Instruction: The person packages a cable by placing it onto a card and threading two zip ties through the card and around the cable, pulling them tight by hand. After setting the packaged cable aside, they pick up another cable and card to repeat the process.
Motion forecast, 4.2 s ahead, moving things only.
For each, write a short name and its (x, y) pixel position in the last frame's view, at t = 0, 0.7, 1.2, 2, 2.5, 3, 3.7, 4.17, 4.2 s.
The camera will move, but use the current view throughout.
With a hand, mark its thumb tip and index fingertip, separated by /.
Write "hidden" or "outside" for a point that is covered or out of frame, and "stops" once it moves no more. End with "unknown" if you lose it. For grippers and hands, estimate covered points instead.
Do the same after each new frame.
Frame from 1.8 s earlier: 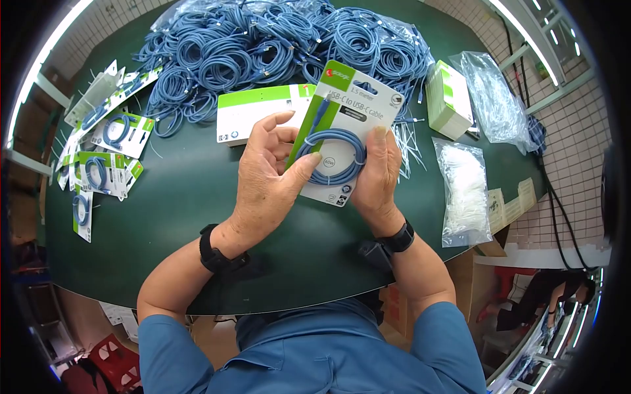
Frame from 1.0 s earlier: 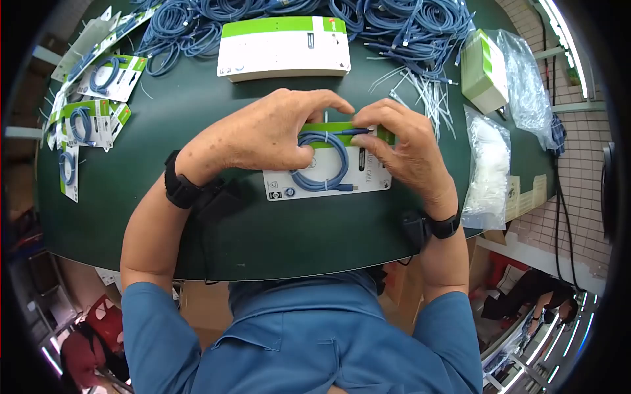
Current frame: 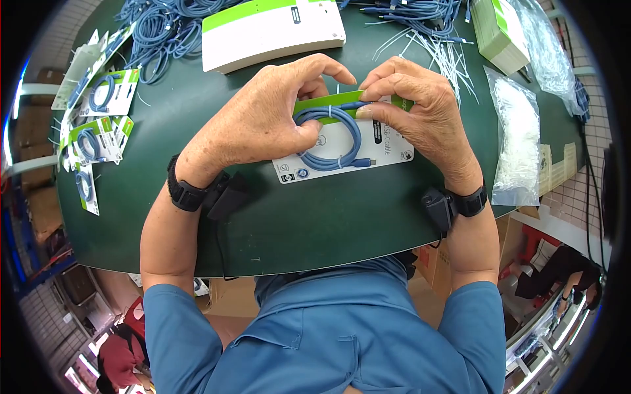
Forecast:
green and white card with coiled blue cable: (341, 136) (347, 83) (375, 40) (417, 35) (392, 38) (404, 35) (382, 46) (365, 41) (365, 40)
left hand: (311, 121)/(342, 85) (321, 81)/(313, 67) (337, 75)/(319, 51) (377, 88)/(382, 60) (353, 91)/(368, 72) (364, 89)/(379, 69) (350, 46)/(354, 45) (335, 55)/(342, 53) (334, 55)/(341, 53)
right hand: (362, 113)/(368, 98) (406, 56)/(425, 18) (384, 41)/(369, 22) (437, 25)/(413, 19) (415, 25)/(387, 20) (421, 24)/(396, 15) (395, 46)/(374, 33) (374, 52)/(361, 38) (372, 52)/(360, 38)

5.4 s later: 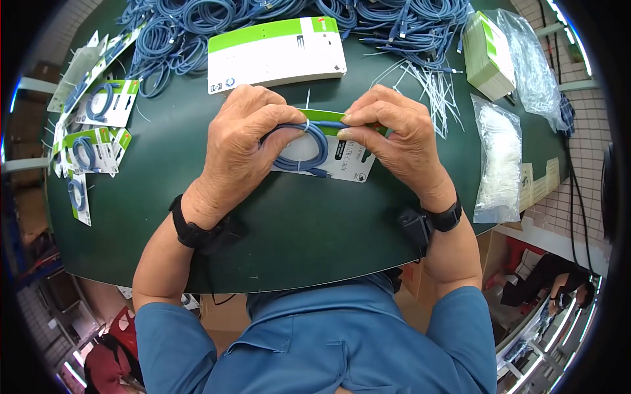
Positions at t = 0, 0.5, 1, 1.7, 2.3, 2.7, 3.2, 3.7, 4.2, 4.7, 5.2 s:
green and white card with coiled blue cable: (315, 145) (316, 137) (324, 115) (361, 62) (349, 71) (291, 28) (291, 29) (325, 103) (323, 150) (324, 127) (323, 108)
white zip tie: hidden hidden hidden hidden hidden hidden hidden (411, 86) (409, 85) (475, 102) (338, 146)
left hand: (296, 132)/(298, 117) (298, 125)/(298, 110) (297, 120)/(293, 96) (324, 91)/(322, 75) (332, 115)/(341, 106) (284, 79)/(295, 71) (280, 77)/(289, 66) (296, 94)/(293, 78) (330, 128)/(303, 113) (278, 111)/(285, 98) (281, 110)/(301, 78)
right hand: (343, 135)/(346, 120) (339, 130)/(344, 115) (361, 113)/(380, 62) (362, 98)/(356, 78) (365, 107)/(356, 93) (417, 99)/(421, 96) (412, 96)/(415, 96) (417, 90)/(416, 86) (413, 85)/(411, 75) (462, 99)/(460, 101) (350, 152)/(361, 141)

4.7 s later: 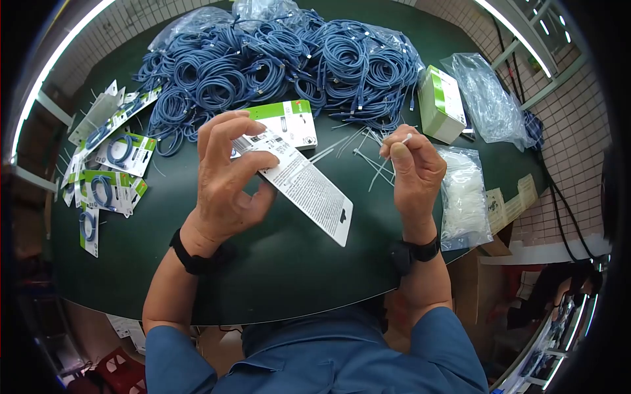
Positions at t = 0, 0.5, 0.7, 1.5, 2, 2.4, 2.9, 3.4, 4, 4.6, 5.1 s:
green and white card with coiled blue cable: (296, 182) (294, 170) (284, 152) (356, 195) (351, 198) (352, 206) (314, 171) (314, 208) (274, 173) (260, 168) (263, 170)
white zip tie: (396, 150) (307, 195) (330, 172) (377, 147) (365, 154) (362, 157) (401, 128) (367, 153) (350, 171) (316, 218) (311, 214)
left hand: (268, 174)/(272, 165) (270, 173)/(279, 154) (266, 157)/(252, 114) (329, 186)/(320, 153) (341, 177)/(333, 156) (343, 189)/(333, 178) (297, 186)/(301, 172) (305, 223)/(298, 207) (281, 193)/(262, 188) (270, 191)/(253, 188) (272, 195)/(258, 194)
right hand: (386, 150)/(385, 152) (316, 199)/(321, 190) (324, 183)/(328, 177) (388, 126)/(372, 128) (373, 135)/(352, 142) (370, 141)/(349, 153) (398, 129)/(386, 124) (358, 154)/(357, 145) (343, 185)/(347, 178) (313, 231)/(316, 224) (306, 225)/(306, 216)

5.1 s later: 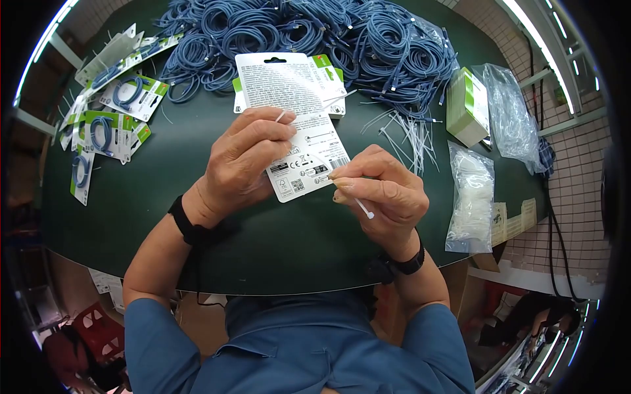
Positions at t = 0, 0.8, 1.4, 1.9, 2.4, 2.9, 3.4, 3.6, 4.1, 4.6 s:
green and white card with coiled blue cable: (293, 126) (301, 140) (365, 206) (329, 159) (328, 167) (337, 161) (323, 143) (329, 149) (328, 154) (330, 157)
white zip tie: (343, 183) (355, 181) (401, 170) (341, 149) (328, 156) (342, 153) (331, 157) (333, 160) (337, 175) (345, 168)
left hand: (296, 157)/(283, 151) (305, 173)/(303, 165) (364, 209)/(359, 206) (315, 115)/(325, 95) (325, 134)/(329, 112) (335, 148)/(340, 115) (319, 126)/(320, 96) (323, 132)/(326, 104) (323, 137)/(329, 112) (325, 142)/(332, 117)
right hand: (332, 195)/(339, 184) (336, 181)/(338, 170) (388, 191)/(379, 179) (356, 159)/(362, 145) (333, 161)/(337, 154) (345, 158)/(351, 156) (325, 192)/(337, 194) (328, 186)/(338, 186) (334, 169)/(337, 168) (337, 162)/(345, 159)

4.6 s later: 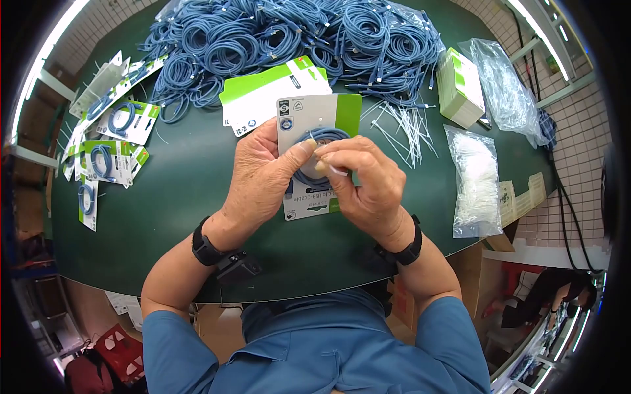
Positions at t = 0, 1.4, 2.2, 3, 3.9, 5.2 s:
green and white card with coiled blue cable: (317, 158) (326, 167) (326, 169) (325, 167) (349, 188) (315, 165)
white zip tie: (331, 167) (338, 156) (343, 158) (339, 152) (354, 175) (314, 133)
left hand: (309, 143)/(314, 117) (324, 156)/(329, 131) (326, 162)/(330, 135) (328, 163)/(332, 133) (345, 183)/(347, 153) (309, 133)/(300, 110)
right hand: (324, 162)/(330, 158) (344, 153)/(343, 148) (345, 146)/(342, 141) (353, 145)/(350, 132) (360, 137)/(356, 142) (332, 137)/(317, 126)

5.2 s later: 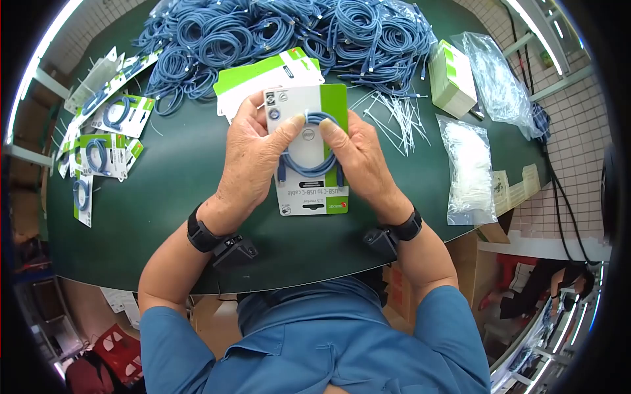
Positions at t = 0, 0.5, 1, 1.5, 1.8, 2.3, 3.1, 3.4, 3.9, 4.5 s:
green and white card with coiled blue cable: (309, 150) (337, 133) (329, 143) (330, 138) (333, 136) (325, 138) (321, 142) (319, 143) (320, 142) (325, 141)
white zip tie: (307, 118) (338, 102) (326, 112) (325, 109) (334, 106) (321, 115) (314, 119) (313, 120) (313, 118) (318, 116)
left hand: (302, 117)/(293, 97) (338, 168)/(342, 150) (336, 173)/(337, 157) (330, 169)/(340, 158) (314, 136)/(309, 124) (308, 129)/(304, 116) (306, 131)/(297, 124) stops
right hand: (324, 122)/(310, 112) (360, 107)/(338, 101) (352, 116)/(330, 111) (341, 117)/(333, 109) (345, 118)/(339, 103) (330, 130)/(333, 109) (323, 135)/(332, 122) (321, 134)/(330, 123) (325, 130)/(329, 123) (331, 128)/(331, 117)

